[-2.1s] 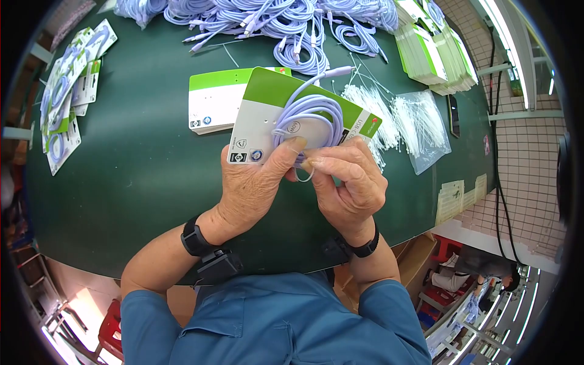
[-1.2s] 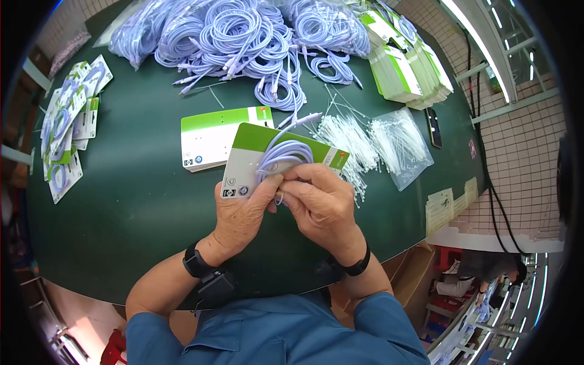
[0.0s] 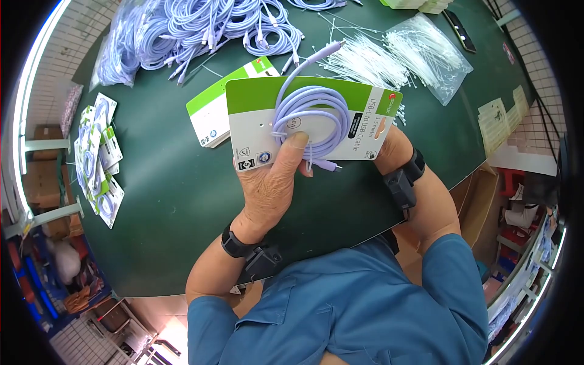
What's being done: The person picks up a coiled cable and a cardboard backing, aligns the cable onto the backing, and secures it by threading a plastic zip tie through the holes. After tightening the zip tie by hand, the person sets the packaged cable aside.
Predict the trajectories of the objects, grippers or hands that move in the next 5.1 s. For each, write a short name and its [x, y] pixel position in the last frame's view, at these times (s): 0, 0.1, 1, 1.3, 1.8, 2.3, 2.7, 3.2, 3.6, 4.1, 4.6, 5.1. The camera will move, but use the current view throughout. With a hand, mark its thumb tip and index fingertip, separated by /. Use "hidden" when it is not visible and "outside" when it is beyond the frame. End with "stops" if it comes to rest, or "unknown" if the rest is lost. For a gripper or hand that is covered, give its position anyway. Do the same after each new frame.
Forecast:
green and white backing card: [310, 123] [310, 124] [318, 134] [304, 126] [275, 130] [284, 155] [287, 149] [284, 134] [283, 131] [278, 133] [273, 131] [271, 137]
coiled lavender cable: [311, 122] [310, 123] [319, 136] [299, 128] [273, 132] [270, 163] [282, 155] [281, 144] [285, 142] [283, 144] [281, 143] [278, 148]
white zip tie: [310, 157] [310, 157] hidden hidden hidden hidden hidden [275, 119] [274, 118] [270, 121] [266, 120] [257, 132]
left hand: [299, 134]/[286, 112] [298, 134]/[284, 112] [312, 145]/[300, 129] [296, 135]/[283, 114] [272, 143]/[255, 118] [248, 167]/[220, 124] [269, 157]/[268, 117] [263, 152]/[265, 122] [272, 151]/[269, 134] [267, 150]/[267, 142] [265, 149]/[262, 141] [262, 153]/[260, 145]
right hand: [342, 124]/[329, 116] [344, 120]/[329, 114] [304, 119]/[311, 106] [332, 80]/[344, 75] [306, 136]/[294, 103] [302, 150]/[291, 128] [298, 146]/[291, 124] [299, 133]/[301, 122] [300, 134]/[302, 123] [300, 139]/[291, 127] [290, 147]/[283, 128] [296, 138]/[281, 129]

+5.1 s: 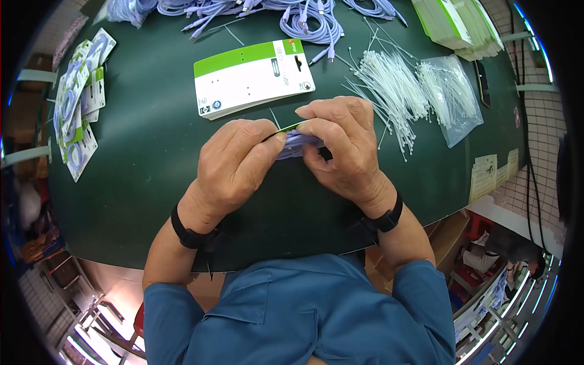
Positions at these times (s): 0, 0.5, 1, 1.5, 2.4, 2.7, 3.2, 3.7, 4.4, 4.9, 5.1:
green and white backing card: [290, 130] [289, 132] [287, 132] [308, 136] [319, 150] [331, 167] [339, 174] [332, 170] stops
coiled lavender cable: [295, 145] [288, 146] [286, 146] [297, 148] [306, 159] [318, 174] stops
white zip tie: [276, 120] [282, 117] [283, 116] [291, 116] [300, 127] [317, 143] [326, 151] [318, 147] [315, 154] hidden hidden
white zip tie: hidden hidden hidden hidden [386, 126] [395, 117] [378, 109] [361, 85] [324, 113] [315, 120] [314, 122]
left hand: [274, 145]/[278, 137] [274, 145]/[275, 142] [270, 144]/[273, 142] [276, 144]/[276, 144] [284, 154]/[286, 155] [295, 169]/[300, 171] [304, 175]/[306, 177] [298, 176]/[300, 172] [300, 178]/[304, 171] [299, 171]/[302, 174] [299, 171]/[302, 175]
right hand: [313, 138]/[307, 126] [303, 146]/[304, 134] [301, 146]/[302, 134] [365, 97]/[378, 84] [377, 95]/[383, 94] [396, 80]/[398, 80] [378, 86]/[372, 78] [354, 105]/[343, 97] [314, 125]/[320, 131] [307, 133]/[314, 139] [306, 139]/[313, 141]

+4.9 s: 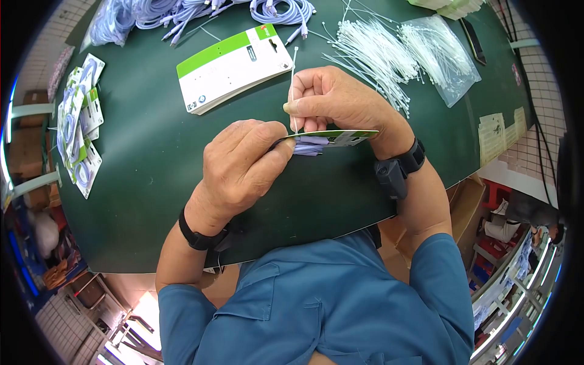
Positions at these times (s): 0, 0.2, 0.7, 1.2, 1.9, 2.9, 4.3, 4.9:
green and white backing card: [317, 139] [317, 139] [316, 139] [318, 139] [313, 142] [283, 141] [295, 157] [295, 156]
coiled lavender cable: [307, 146] [307, 146] [307, 147] [308, 146] [306, 152] [278, 140] [293, 154] [291, 155]
white zip tie: hidden hidden hidden hidden hidden [289, 161] [300, 174] [299, 175]
white zip tie: [293, 93] [292, 95] [294, 110] [299, 134] [314, 149] [267, 98] [279, 106] [279, 109]
left hand: [284, 146]/[284, 147] [284, 146]/[284, 147] [284, 148]/[284, 145] [287, 148]/[287, 144] [285, 147]/[283, 147] [264, 127]/[265, 117] [277, 142]/[278, 132] [275, 142]/[277, 132]
right hand: [287, 107]/[295, 112] [286, 113]/[295, 115] [290, 116]/[290, 118] [292, 101]/[283, 110] [292, 123]/[278, 116] [289, 122]/[286, 111] [275, 100]/[284, 94] [278, 103]/[277, 96]

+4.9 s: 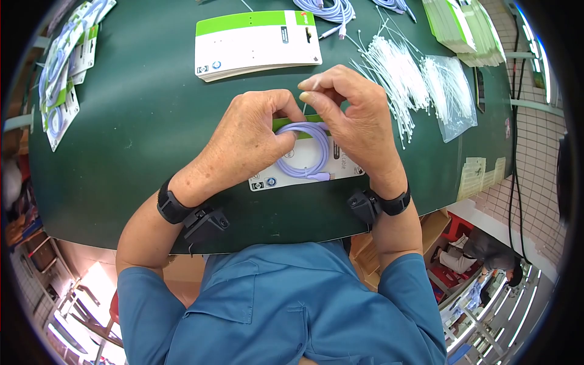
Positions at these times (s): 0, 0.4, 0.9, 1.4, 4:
green and white backing card: [306, 153] [304, 150] [303, 141] [300, 135] [297, 138]
coiled lavender cable: [302, 151] [299, 149] [297, 139] [293, 135] [291, 136]
white zip tie: [306, 173] [303, 171] [304, 164] [300, 162] [297, 164]
white zip tie: [306, 100] [303, 127] [308, 118] [309, 114] [301, 115]
left hand: [288, 133]/[293, 124] [288, 127]/[298, 116] [284, 119]/[297, 107] [274, 111]/[289, 97] [273, 117]/[289, 104]
right hand: [306, 94]/[308, 87] [310, 130]/[299, 119] [314, 143]/[304, 131] [312, 127]/[318, 133] [308, 134]/[308, 135]

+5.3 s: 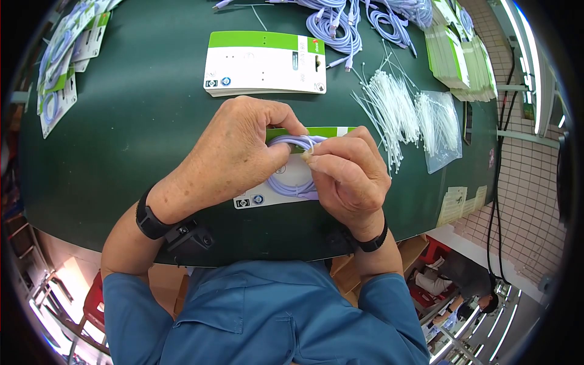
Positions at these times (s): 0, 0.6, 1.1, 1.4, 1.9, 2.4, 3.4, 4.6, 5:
green and white backing card: [297, 168] [292, 165] [293, 166] [292, 166] [291, 166] [288, 168] [286, 170] [306, 167] [330, 185]
coiled lavender cable: [294, 166] [289, 164] [290, 165] [289, 164] [289, 165] [287, 167] [287, 169] [295, 169] [309, 186]
white zip tie: [297, 192] [292, 188] [293, 188] [292, 188] [292, 189] [290, 191] [287, 196] [297, 196] [312, 208]
white zip tie: [310, 146] [307, 145] [307, 146] [305, 146] [303, 147] [299, 148] [301, 151] [298, 148] [303, 172]
left hand: [281, 145]/[294, 136] [275, 147]/[292, 135] [274, 147]/[291, 136] [275, 146]/[291, 136] [276, 147]/[290, 136] [276, 149]/[289, 140] [274, 148]/[290, 139] [273, 148]/[295, 136] [286, 167]/[317, 161]
right hand: [311, 158]/[314, 160] [301, 160]/[308, 163] [301, 159]/[308, 163] [306, 168]/[306, 163] [302, 169]/[302, 165] [298, 167]/[296, 163] [297, 169]/[296, 169] [366, 128]/[373, 119] [319, 147]/[308, 158]

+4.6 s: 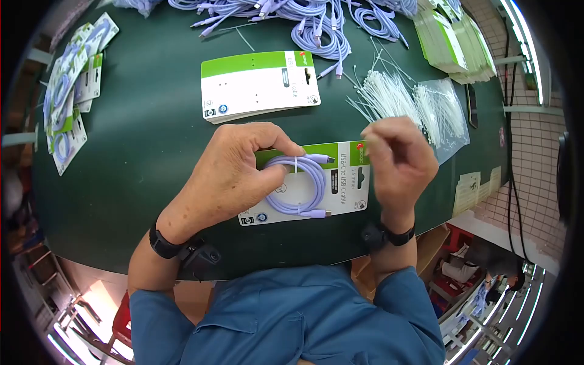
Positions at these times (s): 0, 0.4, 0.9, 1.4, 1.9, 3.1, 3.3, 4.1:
green and white backing card: [306, 182] [329, 197] [337, 196] [339, 201] [335, 174] [314, 135] [312, 134] [318, 134]
coiled lavender cable: [295, 185] [308, 201] [325, 202] [326, 204] [313, 185] [306, 156] [305, 155] [314, 152]
white zip tie: [299, 210] [314, 221] [321, 198] [327, 176] [330, 147] hidden hidden hidden
white zip tie: [296, 165] [303, 187] [319, 168] [318, 169] [309, 130] hidden hidden hidden
left hand: [272, 169]/[292, 154] [286, 186]/[312, 177] [297, 194]/[336, 192] [313, 208]/[333, 194] [299, 178]/[323, 153] [307, 142]/[320, 122] [306, 139]/[318, 122] [303, 137]/[309, 119]
right hand: [358, 138]/[363, 128] [315, 162]/[307, 172] [318, 155]/[318, 162] [319, 149]/[320, 156] [355, 115]/[345, 119] [329, 152]/[321, 119] [327, 152]/[320, 117] [321, 139]/[325, 113]

